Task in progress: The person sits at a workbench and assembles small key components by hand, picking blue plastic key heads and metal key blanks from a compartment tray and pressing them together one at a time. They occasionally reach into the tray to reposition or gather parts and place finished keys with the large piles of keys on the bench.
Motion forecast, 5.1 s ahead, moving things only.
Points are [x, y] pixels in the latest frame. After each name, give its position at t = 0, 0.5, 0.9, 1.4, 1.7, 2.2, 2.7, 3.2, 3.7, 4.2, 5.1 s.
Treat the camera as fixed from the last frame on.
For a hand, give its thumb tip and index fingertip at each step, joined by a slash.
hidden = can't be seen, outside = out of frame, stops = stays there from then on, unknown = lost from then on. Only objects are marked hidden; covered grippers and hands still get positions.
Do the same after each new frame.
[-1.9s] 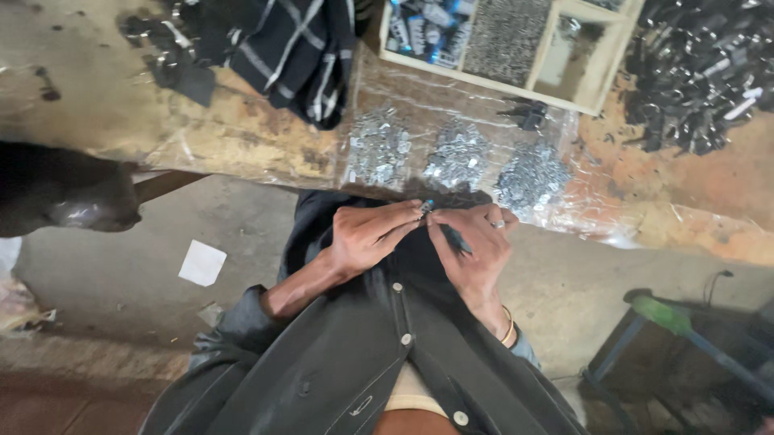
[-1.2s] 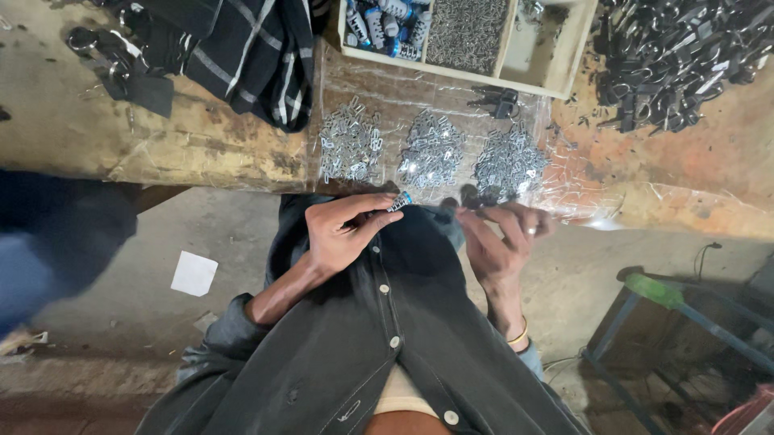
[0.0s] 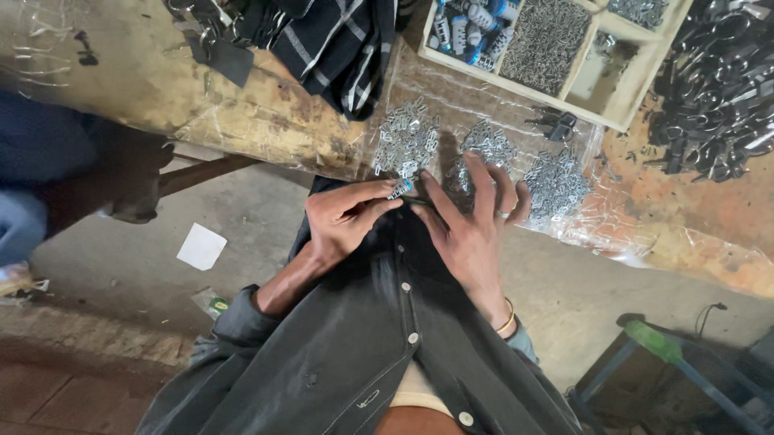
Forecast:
blue-capped metal lock cylinder: [402, 187] [432, 200] [432, 203] [449, 230] [431, 211] [425, 206] [436, 204] [443, 204] [454, 222] [441, 223] [439, 206]
left hand: [395, 202]/[386, 188] [425, 213]/[418, 197] [424, 215]/[421, 201] [437, 244]/[436, 229] [422, 225]/[418, 207] [418, 218]/[414, 200] [428, 216]/[428, 198] [430, 219]/[432, 202] [435, 237]/[439, 226] [430, 235]/[431, 218] [430, 221]/[427, 203]
right hand: [426, 210]/[431, 190] [456, 209]/[462, 206] [439, 212]/[454, 208] [478, 233]/[489, 217] [477, 228]/[505, 204] [481, 229]/[496, 219] [459, 219]/[467, 214] [450, 218]/[463, 213] [452, 242]/[458, 232] [475, 233]/[488, 213] [450, 223]/[473, 215]

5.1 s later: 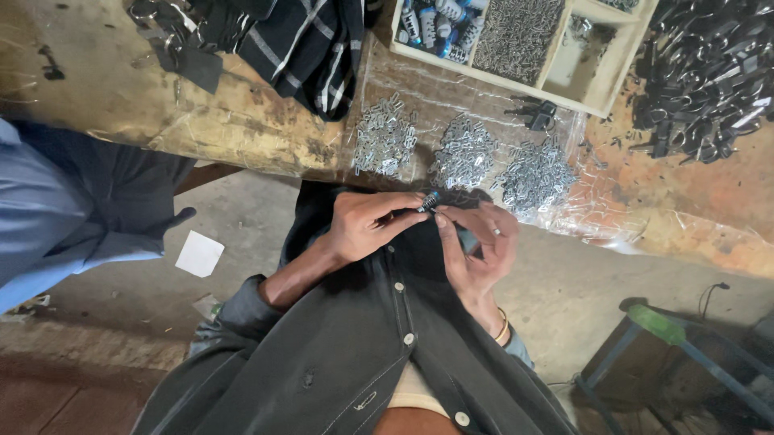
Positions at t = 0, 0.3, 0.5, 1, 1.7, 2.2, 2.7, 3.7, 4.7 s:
blue-capped metal lock cylinder: [429, 202] [433, 203] [442, 221] [423, 199] [423, 198] [415, 203] [423, 207] hidden hidden
black-headed keys on a ring: [536, 115] [536, 115] [536, 115] [536, 113] [461, 204] [449, 206] [447, 212] hidden hidden
left hand: [420, 218]/[417, 199] [417, 220]/[420, 207] [422, 236]/[428, 222] [424, 216]/[426, 193] [415, 195]/[382, 187] [407, 200]/[375, 195] [414, 208]/[398, 202] [418, 265]/[411, 247] [454, 50]/[451, 18]
right hand: [441, 219]/[463, 209] [433, 221]/[459, 198] [432, 232]/[445, 213] [528, 130]/[547, 118] [469, 210]/[470, 199] [452, 219]/[452, 205] [454, 220]/[454, 209] [669, 88]/[696, 62] [665, 158]/[689, 155]

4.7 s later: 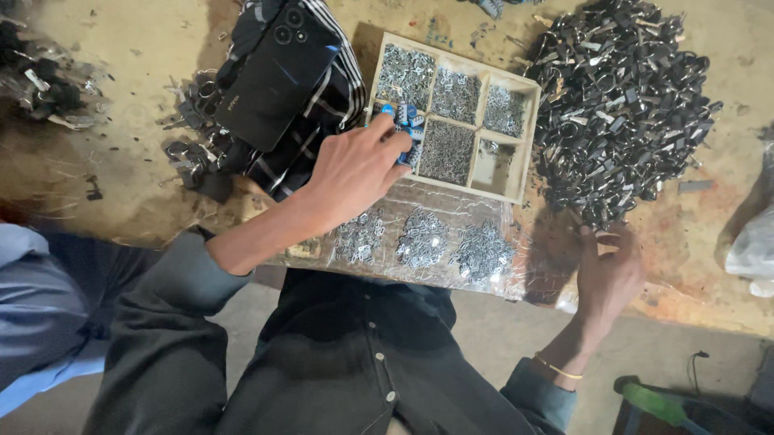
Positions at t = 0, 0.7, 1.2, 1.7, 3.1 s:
blue-capped metal lock cylinder: hidden [415, 172] [438, 166] [440, 164] [429, 181]
black-headed keys on a ring: [601, 226] [521, 231] [474, 206] [463, 167] [448, 182]
left hand: [405, 171]/[400, 151] [417, 185]/[417, 169] [437, 174]/[444, 155] [434, 174]/[439, 157] [429, 192]/[430, 172]
right hand: [589, 240]/[607, 236] [515, 237]/[524, 230] [479, 208]/[485, 198] [460, 168]/[461, 156] [444, 181]/[443, 171]

